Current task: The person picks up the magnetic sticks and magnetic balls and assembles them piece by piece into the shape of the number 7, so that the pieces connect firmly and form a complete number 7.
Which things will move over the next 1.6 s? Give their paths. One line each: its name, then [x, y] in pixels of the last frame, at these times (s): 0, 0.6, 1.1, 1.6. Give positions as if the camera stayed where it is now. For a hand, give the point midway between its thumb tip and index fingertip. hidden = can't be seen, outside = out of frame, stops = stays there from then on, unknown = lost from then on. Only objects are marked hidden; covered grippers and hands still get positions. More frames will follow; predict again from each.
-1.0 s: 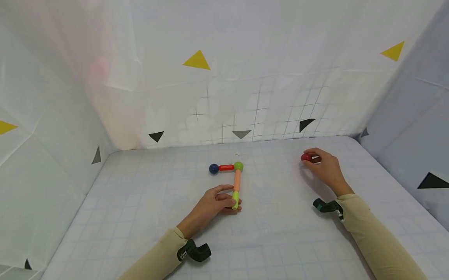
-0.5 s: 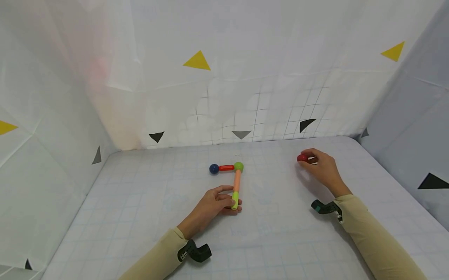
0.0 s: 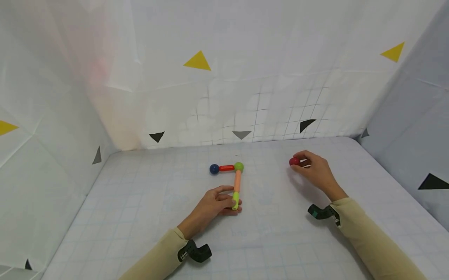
red magnetic ball: [294, 163] [282, 168] [273, 174] [264, 178]
right hand: [298, 162] [286, 169] [276, 175] [268, 178]

